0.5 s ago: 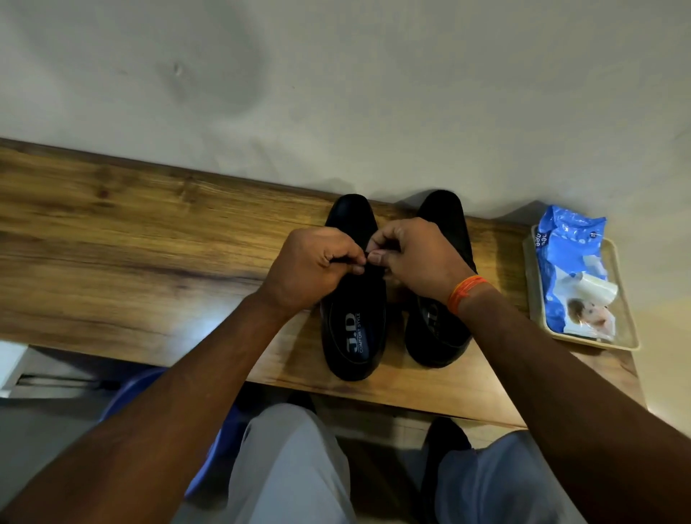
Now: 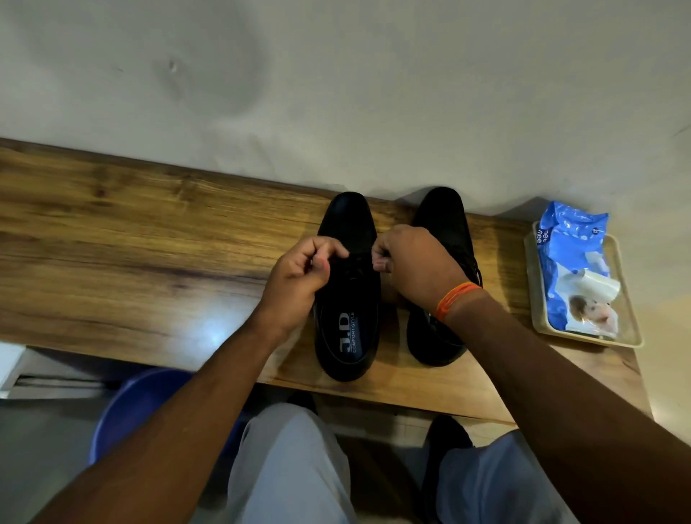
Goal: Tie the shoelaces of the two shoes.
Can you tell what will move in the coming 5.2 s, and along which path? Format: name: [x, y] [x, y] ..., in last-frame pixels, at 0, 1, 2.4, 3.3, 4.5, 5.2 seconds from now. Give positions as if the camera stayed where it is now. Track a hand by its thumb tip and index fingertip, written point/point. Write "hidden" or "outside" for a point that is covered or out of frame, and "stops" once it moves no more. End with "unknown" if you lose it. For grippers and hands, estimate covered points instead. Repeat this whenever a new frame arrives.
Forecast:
black lace-up dress shoe: [348, 286] [358, 290] [356, 289] [401, 276] stops
black lace-up dress shoe: [443, 277] [443, 277] [443, 277] [455, 278] [460, 283] [465, 286]
left hand: [330, 254]/[340, 262] [356, 253]/[344, 235] [337, 261]/[342, 261] [457, 252]/[457, 239] [430, 230]/[441, 207] [483, 272]/[482, 261]
right hand: [383, 263]/[377, 266] [363, 262]/[372, 238] [385, 256]/[398, 226] [471, 259]/[467, 254] [452, 273]/[461, 256] [480, 231]/[492, 211]

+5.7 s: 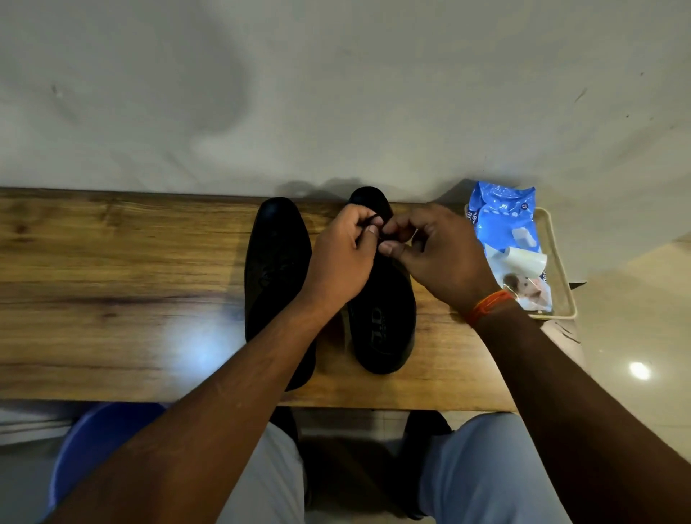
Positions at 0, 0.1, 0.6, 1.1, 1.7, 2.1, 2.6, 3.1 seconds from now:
left hand: [375, 225]/[378, 216] [374, 226]/[366, 206] [383, 246]/[380, 244] [387, 254]/[385, 244] [361, 206]/[371, 233] [395, 242]/[385, 252] [384, 238]/[385, 229] [380, 251]/[376, 230]
right hand: [384, 246]/[384, 229] [381, 251]/[373, 228] [388, 243]/[385, 246] [392, 246]/[392, 249] [406, 230]/[405, 231] [395, 223]/[387, 216] [389, 243]/[401, 208] [392, 242]/[413, 214]

